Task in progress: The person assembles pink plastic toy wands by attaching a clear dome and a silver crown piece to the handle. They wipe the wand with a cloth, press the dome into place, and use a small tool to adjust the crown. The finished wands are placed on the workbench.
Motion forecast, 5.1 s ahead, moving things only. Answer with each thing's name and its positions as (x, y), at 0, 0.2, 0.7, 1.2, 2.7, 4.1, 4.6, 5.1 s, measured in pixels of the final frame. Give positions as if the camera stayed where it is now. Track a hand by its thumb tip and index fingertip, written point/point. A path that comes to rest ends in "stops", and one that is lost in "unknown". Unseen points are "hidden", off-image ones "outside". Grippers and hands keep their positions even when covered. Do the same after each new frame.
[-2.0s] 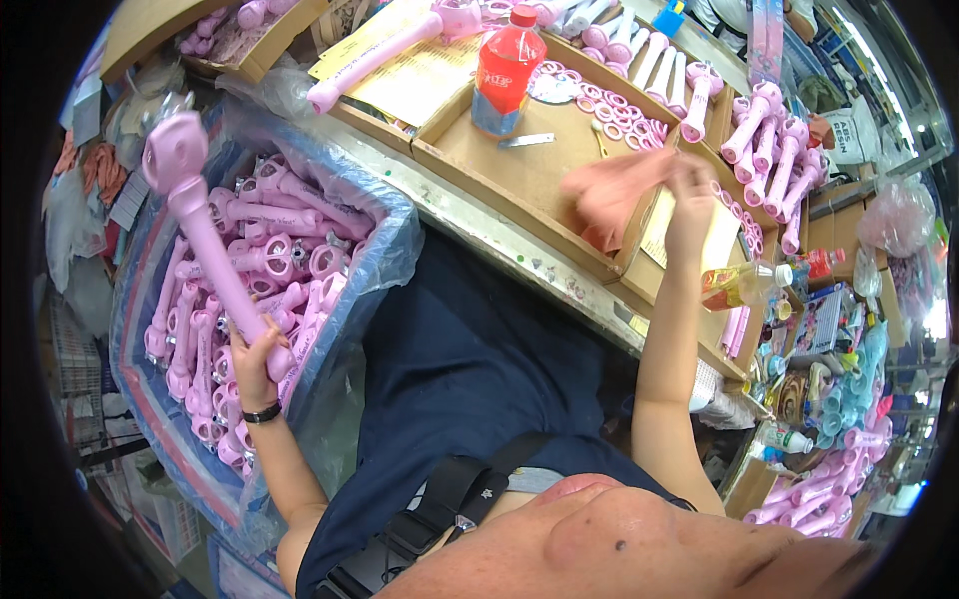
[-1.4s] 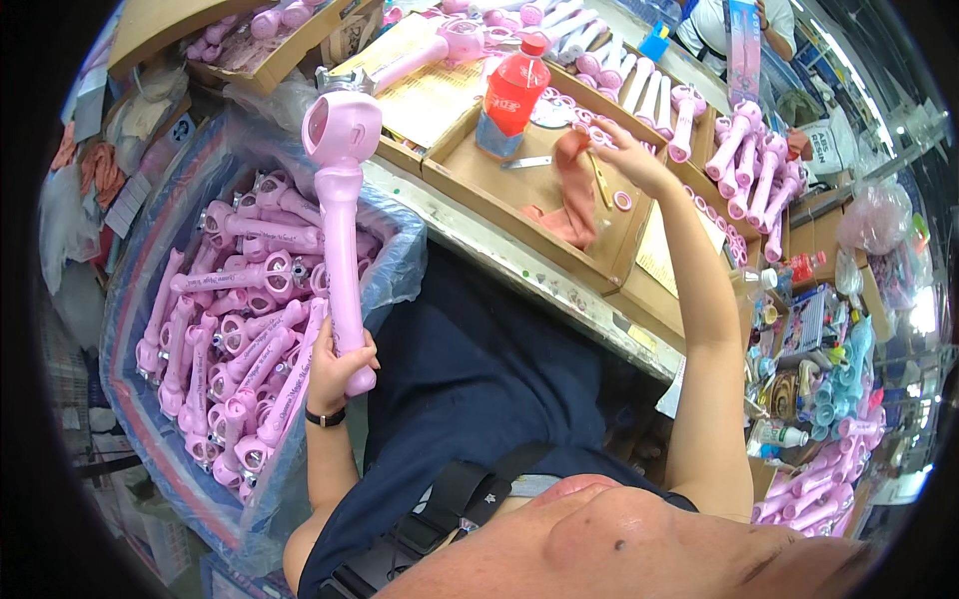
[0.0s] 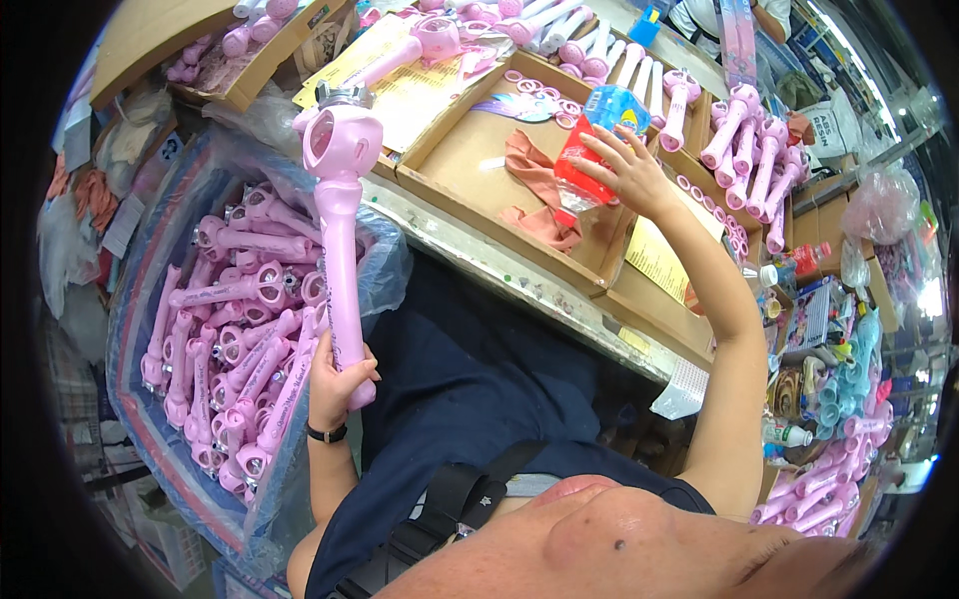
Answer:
pink toy wand with silver crown: (342, 247) (349, 243) (366, 246) (359, 249) (547, 258) (564, 231) (463, 273) (423, 280)
salmon-orange cloth: (536, 195) (536, 195) (536, 195) (536, 195) (546, 236) (496, 302) (515, 382) (551, 368)
plastic bottle with red label and cap: (596, 150) (581, 139) (580, 111) (555, 79) (492, 111) stops
left hand: (373, 362)/(358, 333) (378, 360)/(364, 331) (388, 364)/(375, 333) (379, 364)/(368, 332) (539, 350)/(532, 316) (455, 305)/(470, 279) (447, 269)/(453, 213) (374, 277)/(396, 221)
right hand: (609, 179)/(572, 157) (596, 160)/(555, 147) (593, 129)/(554, 111) (534, 102)/(576, 53) (576, 214)/(583, 211) (523, 268)/(528, 251) (517, 366)/(529, 327) (541, 358)/(549, 331)

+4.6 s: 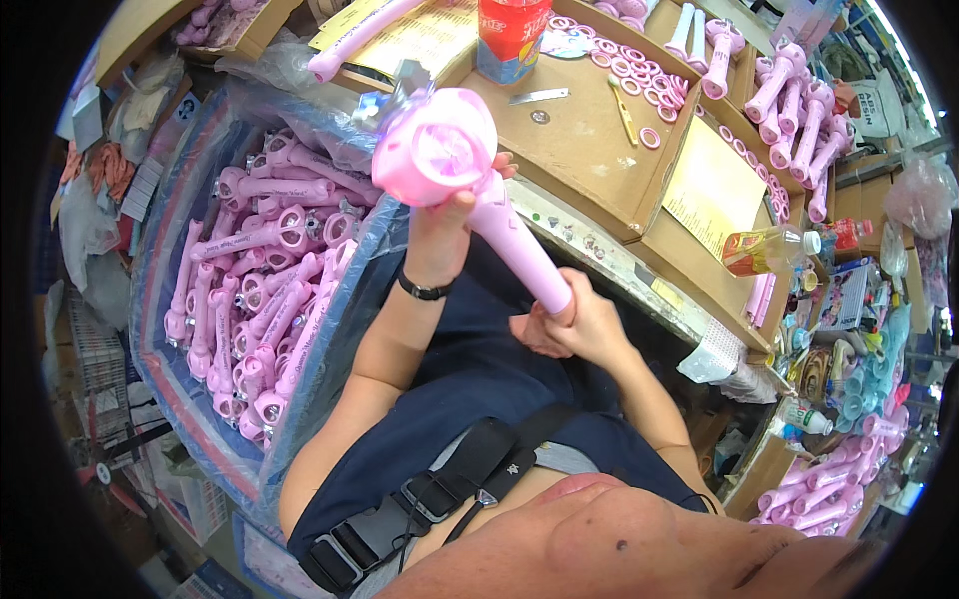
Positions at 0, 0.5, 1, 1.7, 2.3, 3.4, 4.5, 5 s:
pink toy wand with silver crown: (487, 210) (442, 216) (423, 250) (420, 233) (415, 232) (538, 285) (560, 286) (575, 296)
salmon-orange cloth: (539, 329) (578, 317) (566, 347) (567, 363) (599, 304) (598, 305) (622, 324) (648, 330)
left hand: (465, 202)/(475, 145) (385, 210)/(413, 153) (369, 286)/(409, 163) (365, 251)/(416, 175) (406, 211)/(437, 199) (557, 310)/(551, 219) (573, 320)/(568, 253) (565, 322)/(564, 250)
right hand: (542, 312)/(557, 271) (568, 305)/(577, 277) (585, 277)/(551, 290) (557, 298)/(538, 318) (630, 264)/(604, 229) (634, 233)/(630, 180) (671, 246)/(633, 205) (684, 231)/(622, 196)

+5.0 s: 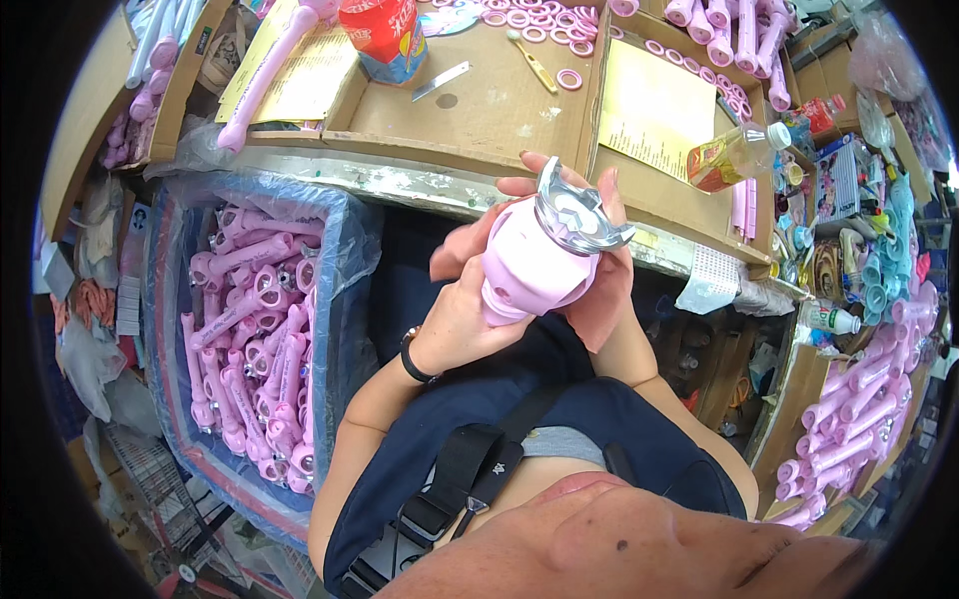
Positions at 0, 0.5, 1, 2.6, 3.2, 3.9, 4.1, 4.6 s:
pink toy wand with silver crown: (521, 277) (517, 286) (530, 282) (351, 270) (337, 275) (531, 207) (533, 224) (550, 249)
salmon-orange cloth: (595, 299) (565, 340) (574, 331) (542, 139) stops
left hand: (527, 303)/(499, 232) (515, 339)/(511, 247) (520, 314)/(495, 255) (310, 239)/(378, 242) (350, 260)/(390, 260) (536, 206)/(538, 185) (545, 224)/(551, 212) (562, 254)/(561, 241)
right hand: (617, 171)/(535, 157) (575, 260)/(573, 206) (519, 294)/(527, 234) (474, 292)/(467, 284) (460, 326)/(454, 316) (487, 315)/(506, 280) (647, 285)/(655, 277) (694, 284)/(699, 277)

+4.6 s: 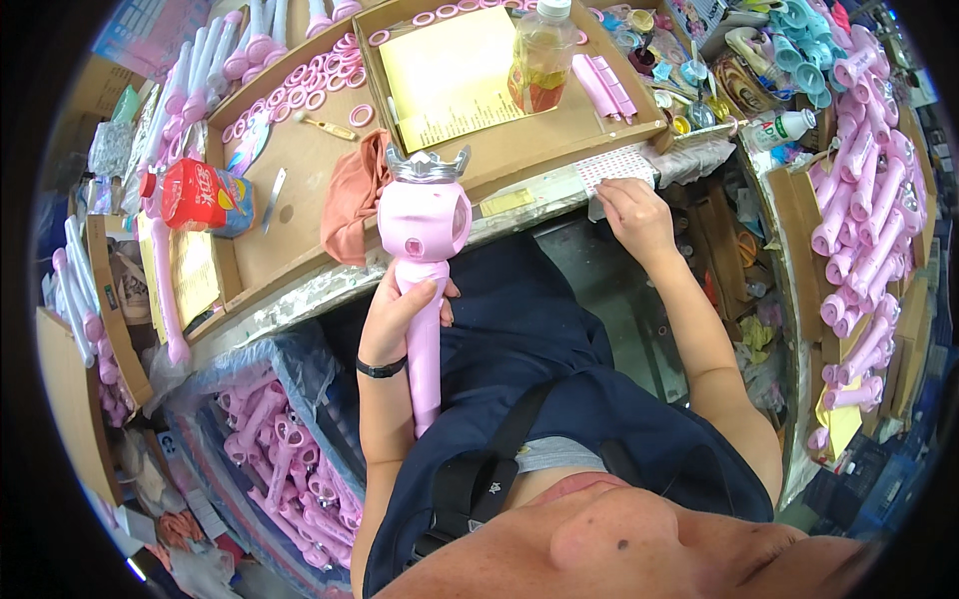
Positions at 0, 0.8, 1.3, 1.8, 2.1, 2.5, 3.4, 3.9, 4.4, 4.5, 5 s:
pink toy wand with silver crown: (423, 282) (428, 280) (425, 277) (427, 279) (429, 279) (428, 277) (404, 279) (403, 279) (379, 282) stops
left hand: (430, 281)/(433, 264) (445, 279)/(441, 252) (444, 281)/(439, 250) (442, 282)/(440, 252) (444, 282)/(440, 253) (446, 282)/(442, 253) (398, 281)/(424, 267) (391, 281)/(421, 267) (334, 275)/(398, 252) stops
right hand: (607, 199)/(605, 190) (477, 215)/(475, 204) (457, 225)/(462, 204) (470, 209)/(477, 199) (466, 217)/(472, 207) (463, 213)/(466, 202) (623, 201)/(631, 185) (625, 197)/(626, 193) (625, 195)/(628, 191) (624, 194)/(629, 191) (610, 197)/(612, 188)

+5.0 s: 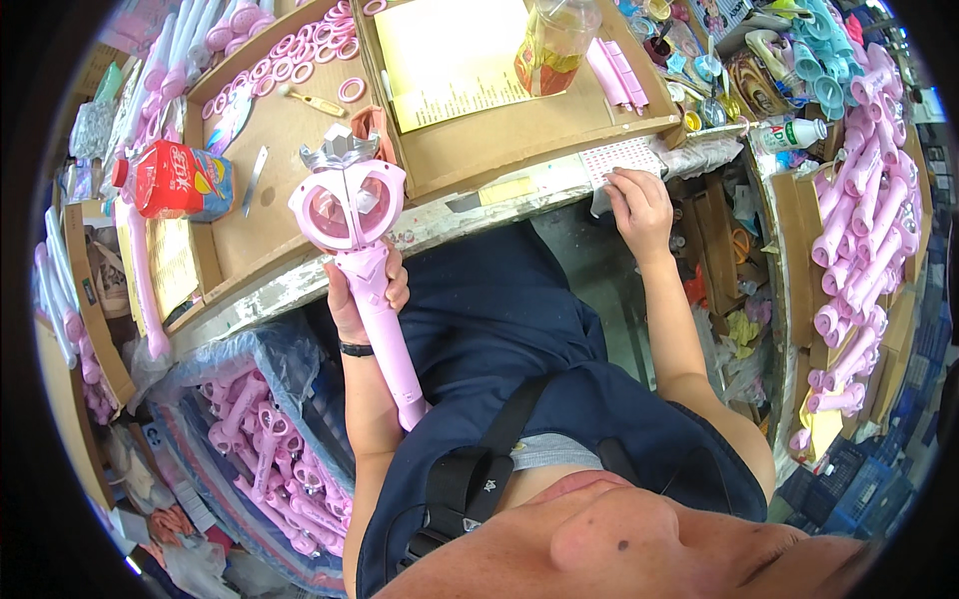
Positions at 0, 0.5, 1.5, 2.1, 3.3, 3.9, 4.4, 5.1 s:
pink toy wand with silver crown: (366, 277) (371, 277) (411, 317) (405, 310) (389, 303) (387, 301) (396, 304) (418, 326)
left hand: (319, 266)/(386, 241) (322, 264)/(390, 239) (360, 271)/(455, 311) (353, 269)/(448, 295) (340, 274)/(429, 278) (333, 275)/(431, 262) (342, 265)/(436, 285) (393, 287)/(476, 295)
right hand: (613, 189)/(617, 180) (622, 186)/(621, 179) (462, 276)/(469, 271) (453, 306)/(434, 313) (626, 189)/(631, 187) (629, 188)/(632, 184) (624, 209)/(631, 208) (479, 257)/(486, 243)

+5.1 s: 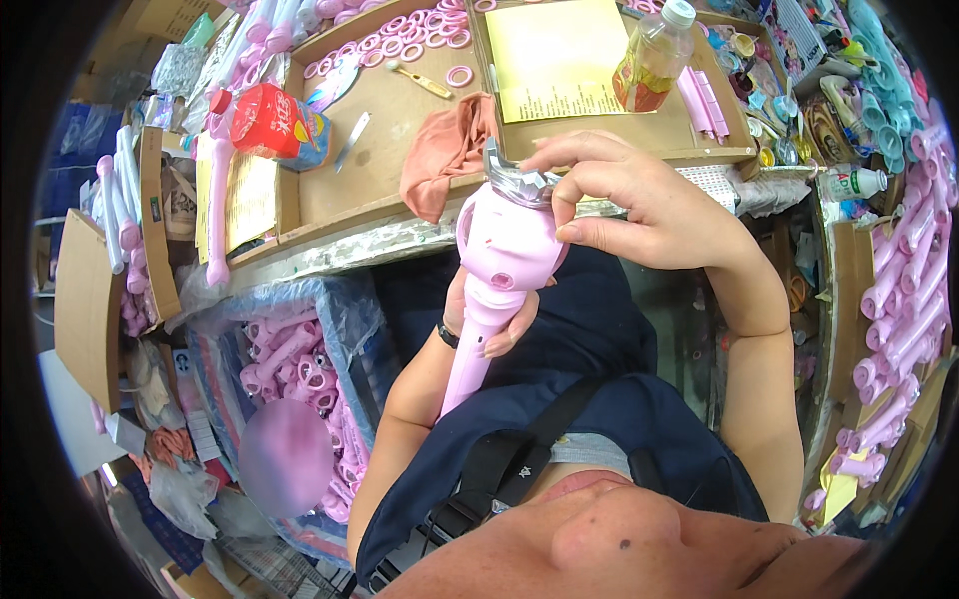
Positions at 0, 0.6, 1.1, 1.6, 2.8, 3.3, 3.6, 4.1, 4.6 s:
pink toy wand with silver crown: (491, 299) (499, 291) (683, 139) (917, 394) (877, 426) hidden hidden hidden hidden
pink toy wand with silver crown: hidden hidden hidden hidden hidden (345, 453) (345, 453) (368, 442) (308, 537)
left hand: (477, 257)/(552, 280) (477, 251)/(556, 280) (658, 237)/(685, 180) (579, 298)/(585, 282) (563, 298)/(565, 281) (463, 349)/(461, 328) (321, 460)/(328, 453) (363, 488)/(373, 472) (341, 521)/(325, 530)
right hand: (571, 234)/(579, 222) (581, 222)/(582, 160) (643, 308)/(672, 279) (903, 383)/(900, 387) (872, 440)/(870, 452) (822, 277)/(836, 260) (778, 187)/(778, 172) (532, 169)/(501, 167) (453, 181)/(438, 166)

